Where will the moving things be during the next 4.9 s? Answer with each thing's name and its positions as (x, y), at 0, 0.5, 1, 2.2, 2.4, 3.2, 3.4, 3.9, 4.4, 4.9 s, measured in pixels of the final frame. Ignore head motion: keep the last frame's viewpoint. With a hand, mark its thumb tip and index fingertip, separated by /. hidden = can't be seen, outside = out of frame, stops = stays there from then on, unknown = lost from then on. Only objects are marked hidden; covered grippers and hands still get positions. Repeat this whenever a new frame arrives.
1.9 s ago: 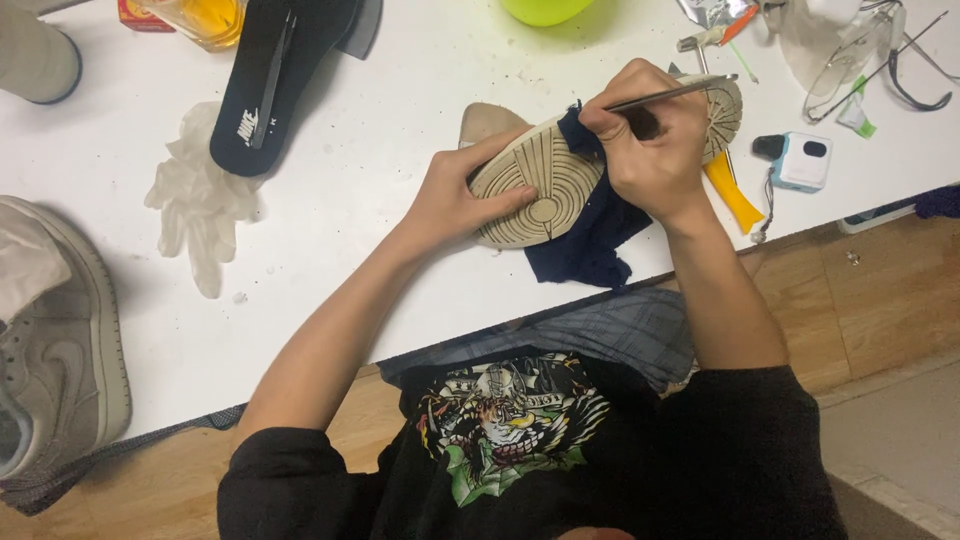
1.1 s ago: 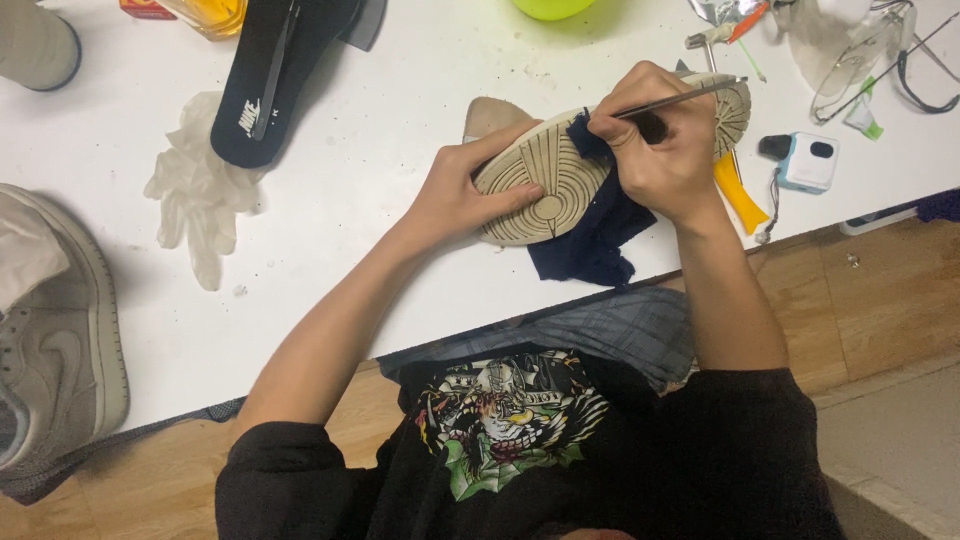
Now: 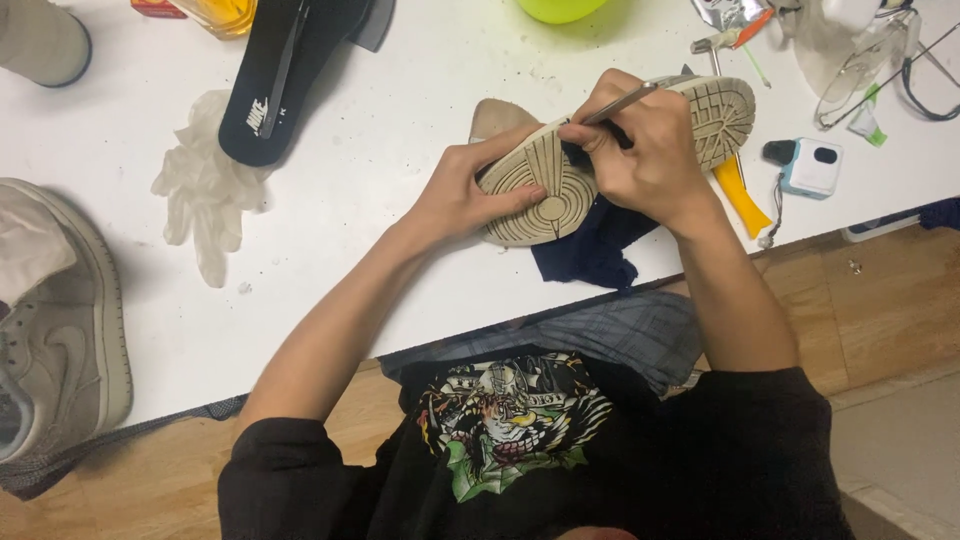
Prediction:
navy blue cloth: (594, 243) (599, 231) (584, 248) (591, 246) (593, 244) (607, 223) (610, 220) (609, 225) (597, 246) (593, 247)
metal tweezers: (615, 105) (689, 76) (621, 160) (589, 121) (591, 109) (693, 54) (684, 61) (740, 140) (650, 258) (670, 278)
right hand: (562, 120)/(573, 134) (604, 79)/(609, 102) (570, 162)/(575, 180) (551, 136)/(563, 152) (550, 120)/(568, 140) (601, 61)/(609, 82) (595, 69)/(603, 84) (672, 131)/(678, 124) (601, 270)/(606, 280) (603, 279)/(597, 296)

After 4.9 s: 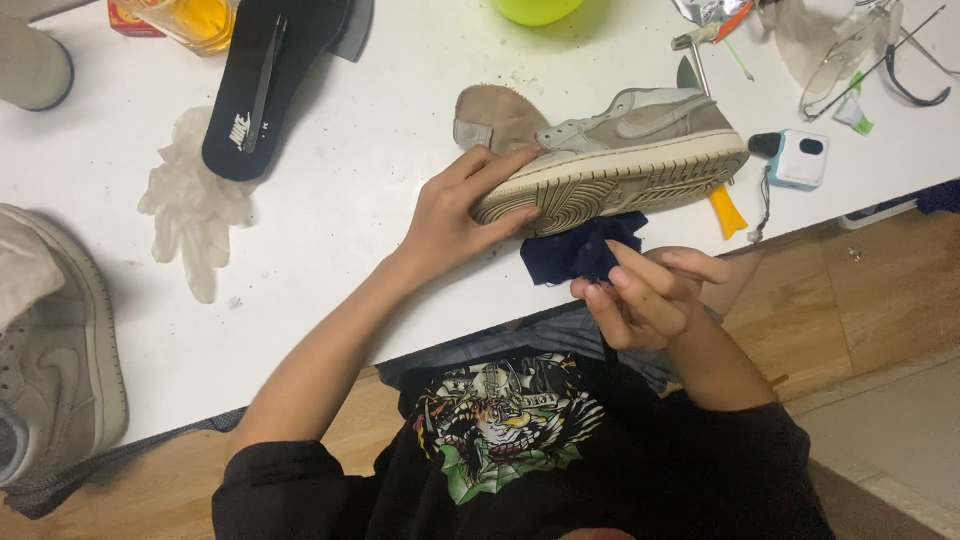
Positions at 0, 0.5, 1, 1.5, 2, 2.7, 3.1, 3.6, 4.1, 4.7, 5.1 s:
grey-beige sneaker: (607, 165) (611, 175) (629, 176) (629, 176) (629, 176) (629, 176) (629, 176) (629, 176) (629, 176) (629, 176) (623, 170)
navy blue cloth: (581, 251) (593, 251) (603, 251) (613, 260) (621, 252) (627, 259) (616, 260) (615, 257) (606, 252) (615, 253) (593, 255)
metal tweezers: (658, 279) (679, 298) (702, 305) (686, 346) (696, 372) (722, 389) (694, 390) (701, 389) (664, 382) (734, 348) (705, 244)
left hand: (535, 213)/(533, 151) (554, 237)/(552, 174) (607, 255)/(609, 219) (592, 251)/(602, 238) (617, 279)/(648, 265) (614, 287)/(630, 275) (603, 285)/(616, 276) (607, 284)/(618, 276) (616, 344)/(637, 287) (610, 346)/(634, 306) (558, 230)/(563, 179)
right hand: (592, 281)/(587, 299) (639, 269)/(657, 252) (655, 289)/(668, 269) (625, 329)/(645, 313) (608, 312)/(626, 303) (650, 340)/(648, 329) (628, 334)/(633, 324) (626, 326)/(635, 314) (620, 310)/(643, 304) (667, 289)/(676, 274) (629, 194)/(633, 189)

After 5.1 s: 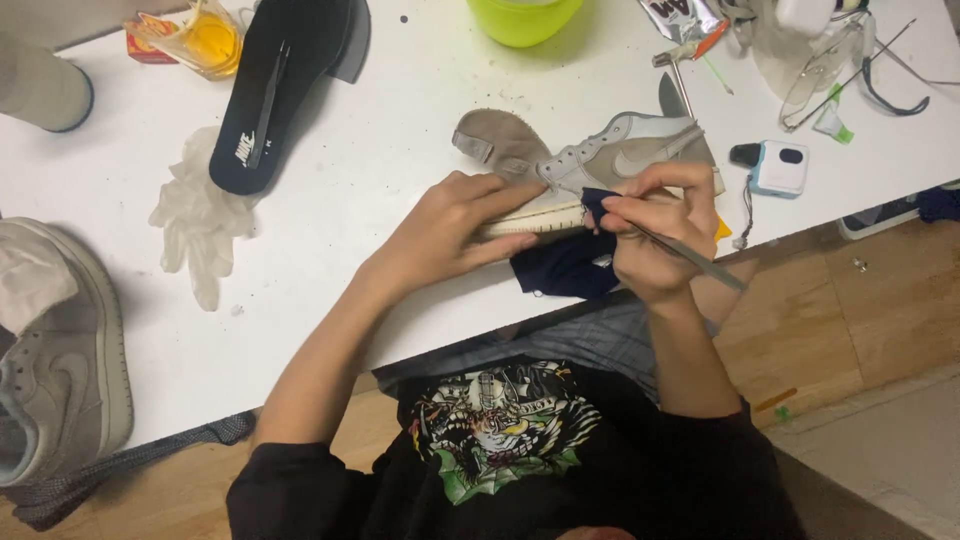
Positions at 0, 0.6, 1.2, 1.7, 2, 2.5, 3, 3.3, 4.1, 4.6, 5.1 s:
grey-beige sneaker: (597, 180) (570, 157) (562, 160) (554, 160) stops
navy blue cloth: (573, 261) (553, 249) (549, 248) stops
metal tweezers: (678, 249) (622, 199) (618, 170) (573, 193) (541, 193) (538, 169) (549, 132) (562, 134) (555, 159) (545, 134) (546, 132)
left hand: (540, 238)/(544, 189) (499, 158)/(508, 132) (490, 165)/(506, 136) (489, 167)/(501, 129) (487, 171)/(501, 131) (489, 176)/(502, 133) (483, 172)/(499, 130) (484, 174)/(499, 130) (494, 181)/(497, 129) (503, 197)/(504, 134) (492, 189)/(499, 133)
right hand: (605, 202)/(609, 198) (550, 174)/(556, 177) (551, 161)/(555, 170) (522, 194)/(522, 201) (509, 194)/(519, 205) (507, 171)/(523, 187) (508, 138)/(507, 155) (516, 131)/(510, 150) (497, 159)/(510, 180) (492, 154)/(511, 174) (502, 151)/(508, 168)

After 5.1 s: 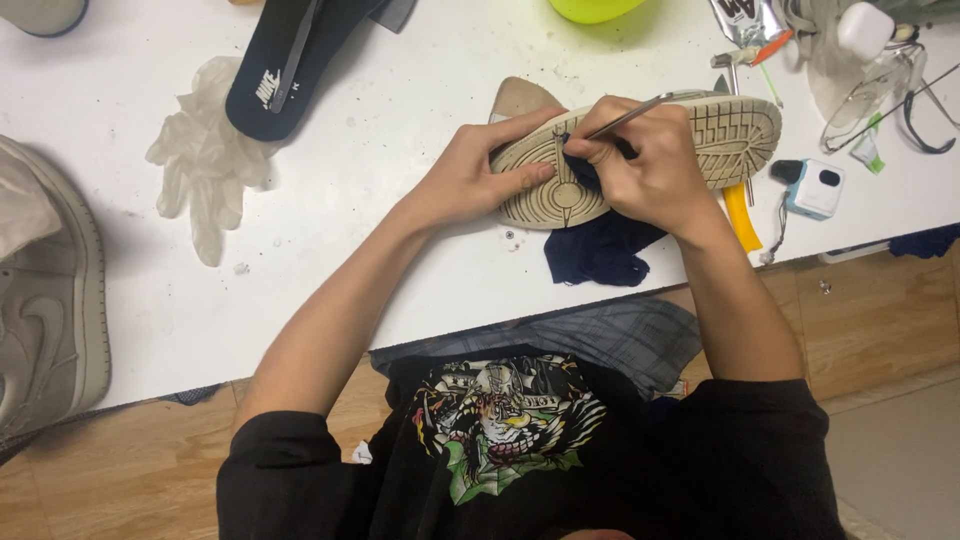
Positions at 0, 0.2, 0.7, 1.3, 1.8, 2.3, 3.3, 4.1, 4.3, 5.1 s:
metal tweezers: (622, 118) (618, 112) (600, 118) (601, 101) (624, 116) (666, 116) (630, 134) (624, 138) (631, 142) (665, 169)
right hand: (571, 132)/(571, 151) (572, 132)/(572, 146) (559, 140)/(571, 157) (572, 127)/(563, 137) (584, 118)/(573, 130) (613, 101)/(602, 115) (569, 134)/(579, 160) (568, 139)/(579, 164) (571, 137)/(578, 161) (614, 134)/(606, 147)

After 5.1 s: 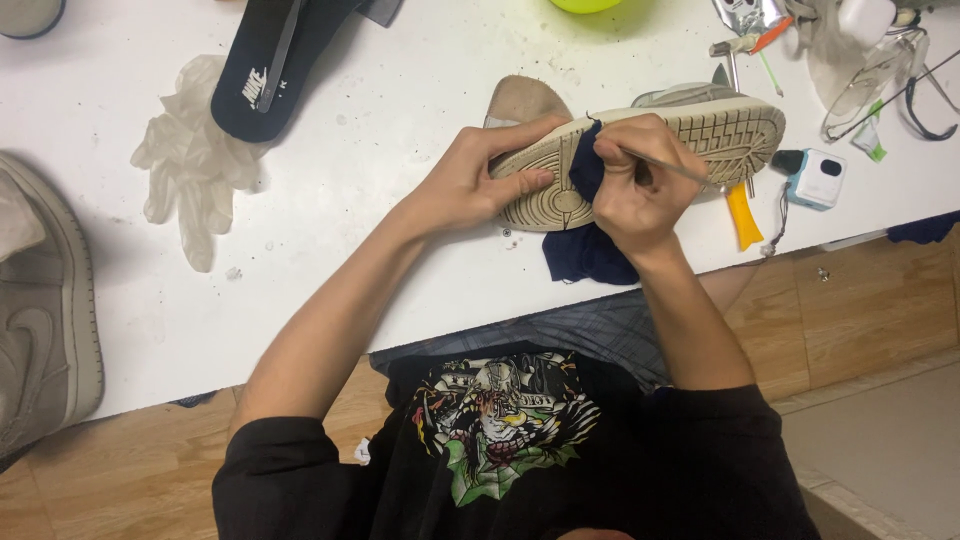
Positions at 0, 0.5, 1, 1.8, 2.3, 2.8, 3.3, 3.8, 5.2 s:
grey-beige sneaker: (634, 156) (638, 157) (642, 154) (642, 156) (657, 164) (667, 162) (674, 175) stops
navy blue cloth: (593, 240) (603, 238) (627, 231) (610, 245) (625, 253) (634, 246) (658, 271) (626, 282) (645, 301)
metal tweezers: (665, 165) (729, 135) (831, 172) hidden hidden hidden (823, 404) (750, 390) (826, 373)
left hand: (552, 177)/(569, 120) (556, 183)/(575, 120) (559, 172)/(571, 110) (561, 178)/(576, 114) (560, 193)/(581, 128) (565, 201)/(600, 151) (652, 360)/(670, 306) (603, 320)/(615, 311) (577, 274)/(604, 263)
right hand: (611, 130)/(603, 143) (648, 100)/(634, 114) (771, 159)/(755, 165) (723, 182)/(717, 182) (777, 187)/(756, 207) (794, 219)/(762, 225) (733, 341)/(723, 340) (682, 345)/(670, 334) (718, 352)/(709, 343)

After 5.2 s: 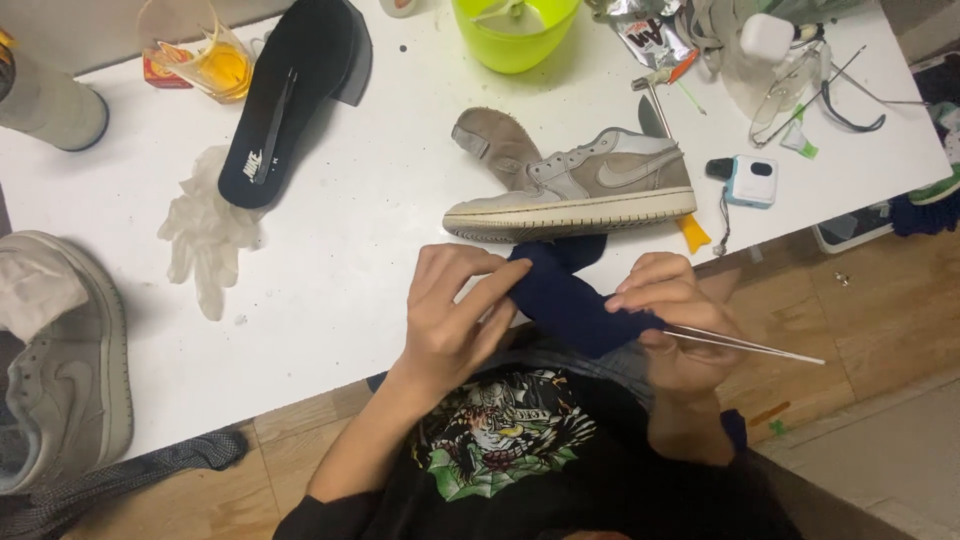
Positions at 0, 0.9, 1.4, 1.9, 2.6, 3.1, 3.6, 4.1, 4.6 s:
navy blue cloth: (570, 299) (541, 270) (541, 294) (542, 294) (545, 301) (547, 277) (549, 275) (549, 274) (557, 277)
metal tweezers: (732, 342) (660, 321) (666, 391) (644, 422) (672, 441) (663, 460) (658, 436) (647, 424) (670, 365)
left hand: (510, 282)/(527, 269) (532, 306)/(551, 302) (504, 349)/(532, 351) (520, 343)/(552, 356) (521, 379)/(545, 391) (564, 353)/(569, 347) (554, 340)/(560, 334) (562, 338)/(553, 331) (584, 369)/(601, 318)
right hand: (637, 335)/(636, 331) (577, 328)/(569, 313) (571, 379)/(574, 366) (551, 404)/(561, 390) (578, 419)/(578, 400) (575, 418)/(578, 403) (585, 394)/(582, 379) (583, 376)/(579, 357) (610, 305)/(613, 301)

